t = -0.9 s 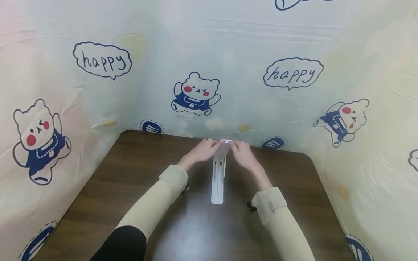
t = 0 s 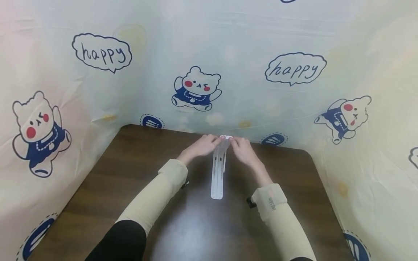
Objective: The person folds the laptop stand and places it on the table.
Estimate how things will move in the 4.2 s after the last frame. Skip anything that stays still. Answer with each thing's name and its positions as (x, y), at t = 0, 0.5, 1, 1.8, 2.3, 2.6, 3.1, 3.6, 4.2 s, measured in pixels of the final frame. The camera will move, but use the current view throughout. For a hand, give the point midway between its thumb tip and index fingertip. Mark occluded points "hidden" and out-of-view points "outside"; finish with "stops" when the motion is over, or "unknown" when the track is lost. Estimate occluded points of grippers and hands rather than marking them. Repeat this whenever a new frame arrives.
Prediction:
left hand: (218, 138) (213, 141) (216, 158) (215, 151) (216, 142) (217, 137) (217, 133) (218, 134) (209, 148)
right hand: (222, 140) (227, 143) (226, 153) (221, 151) (222, 144) (223, 139) (223, 133) (223, 136) (227, 155)

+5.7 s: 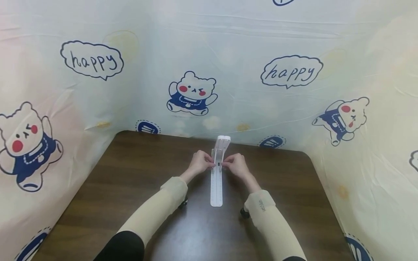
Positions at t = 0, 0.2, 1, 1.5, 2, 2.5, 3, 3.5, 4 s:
white folding laptop stand: (217, 166) (218, 166) (218, 165) (217, 165) (217, 164) (217, 167) (217, 172) (215, 175) (213, 176)
left hand: (208, 164) (208, 162) (206, 155) (204, 147) (211, 136) (212, 142) (214, 155) (209, 171) (205, 182)
right hand: (216, 163) (216, 161) (218, 157) (221, 153) (223, 138) (220, 142) (218, 156) (215, 171) (211, 181)

